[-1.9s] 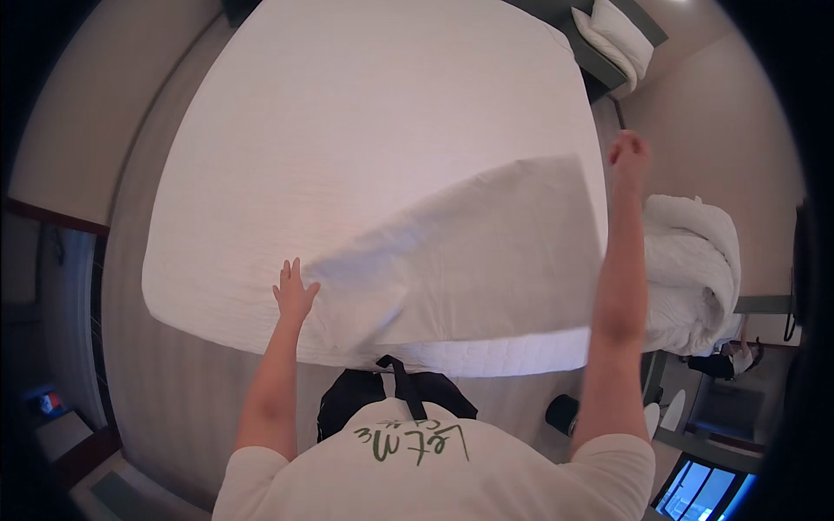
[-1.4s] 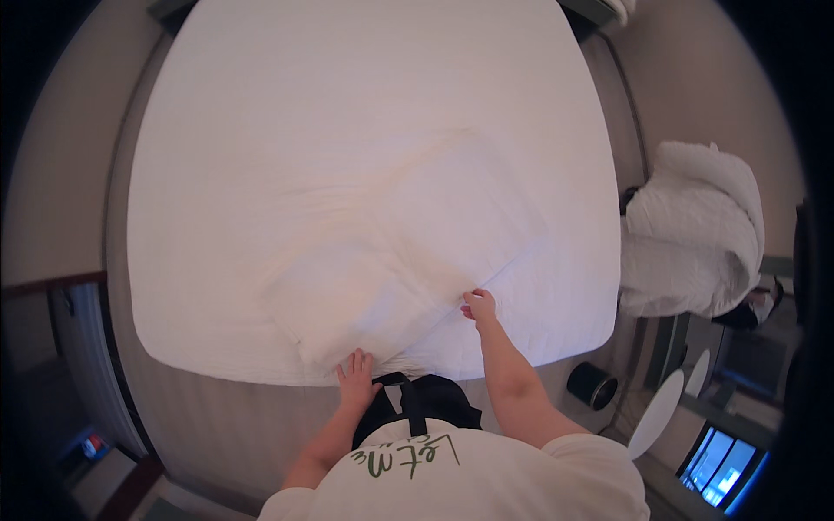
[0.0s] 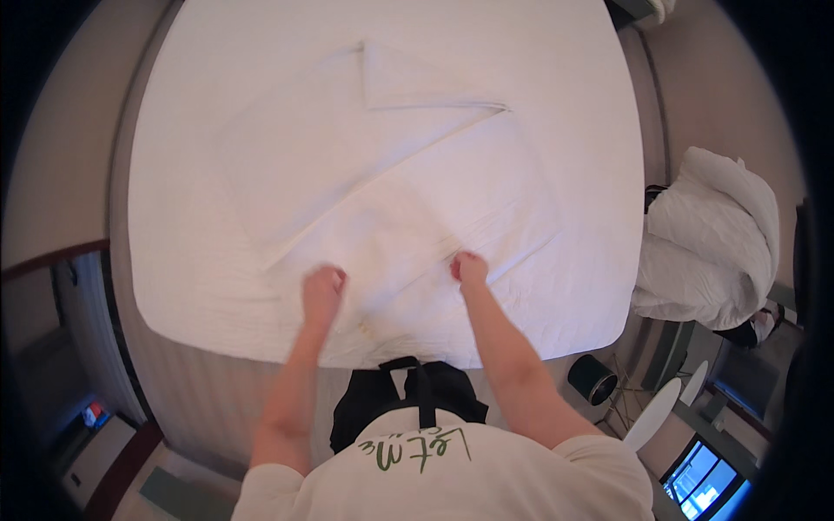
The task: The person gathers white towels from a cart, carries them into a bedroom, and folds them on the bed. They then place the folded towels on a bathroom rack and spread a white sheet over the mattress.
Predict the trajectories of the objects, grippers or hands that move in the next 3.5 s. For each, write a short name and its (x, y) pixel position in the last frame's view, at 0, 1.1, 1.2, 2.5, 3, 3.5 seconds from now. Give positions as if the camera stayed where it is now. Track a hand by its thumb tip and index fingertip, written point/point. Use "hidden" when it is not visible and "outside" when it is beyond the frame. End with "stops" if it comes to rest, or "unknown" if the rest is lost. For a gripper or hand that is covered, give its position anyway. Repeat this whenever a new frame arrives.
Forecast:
white bed sheet: (391, 195) (404, 184) (405, 183) (374, 100) (347, 190) (375, 169)
left hand: (343, 280)/(339, 276) (399, 262)/(398, 260) (398, 253)/(397, 253) unknown
right hand: (456, 253)/(454, 254) (400, 259)/(396, 249) (397, 269)/(393, 260) (729, 243)/(728, 238) (375, 231)/(380, 207) (331, 210)/(328, 207)

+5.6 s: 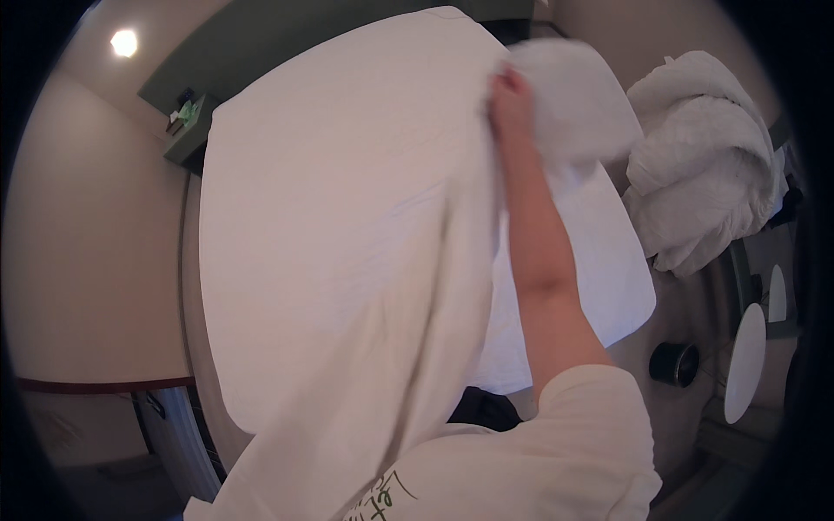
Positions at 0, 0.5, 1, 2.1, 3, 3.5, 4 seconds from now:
white bed sheet: (437, 287) (367, 308) (351, 323) (405, 290) (377, 286) (385, 285) (380, 293)
right hand: (492, 86)/(488, 86) (451, 324)/(456, 322) (387, 278)/(385, 272) (485, 235)/(485, 244) (432, 236)/(441, 232) (415, 203)/(414, 200) (455, 263)/(457, 261)

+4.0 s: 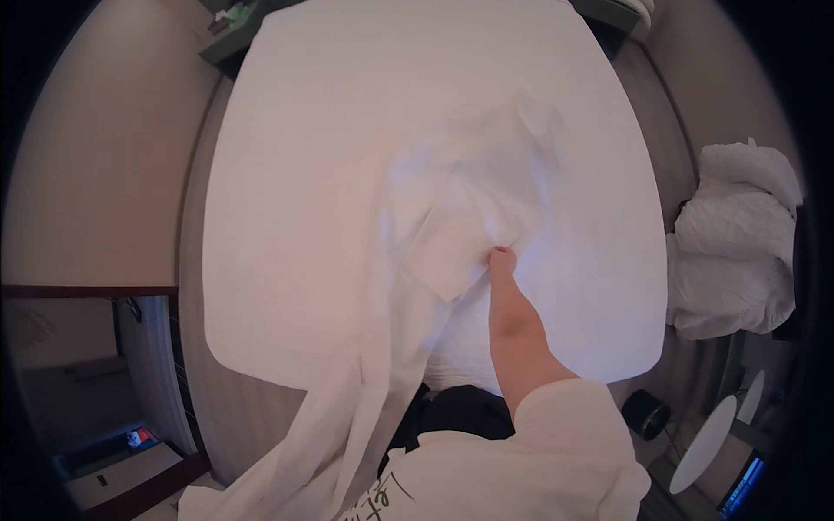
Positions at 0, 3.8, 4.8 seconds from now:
white bed sheet: (417, 267) (349, 359) (334, 323)
left hand: outside outside (197, 512)/(196, 508)
right hand: (491, 248)/(493, 246) (640, 242)/(641, 239) (386, 361)/(384, 354)

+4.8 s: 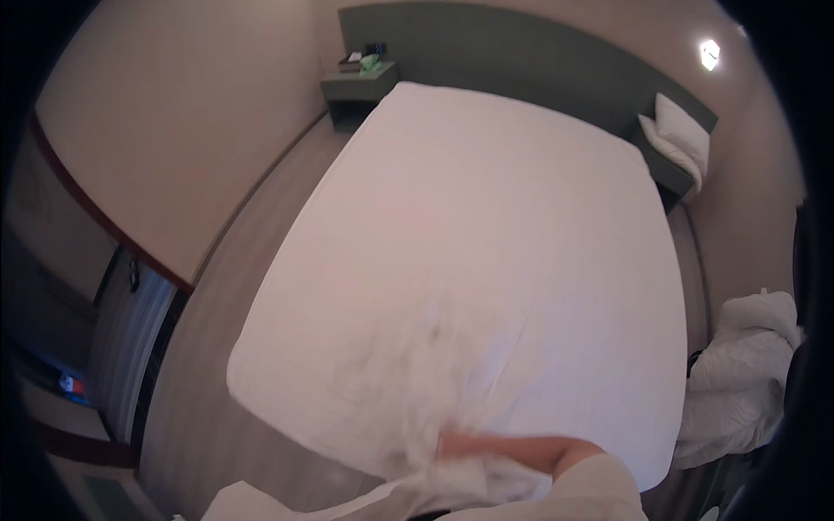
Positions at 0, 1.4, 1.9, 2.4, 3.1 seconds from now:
white bed sheet: (430, 404) (596, 315) (530, 383) (517, 399) (516, 405)
left hand: outside (597, 473)/(606, 472) (471, 511)/(475, 488) (517, 471)/(523, 468) outside/(488, 482)
right hand: (437, 453)/(435, 447) (535, 465)/(513, 448) (531, 505)/(530, 467) (533, 508)/(529, 482) (469, 515)/(483, 483)

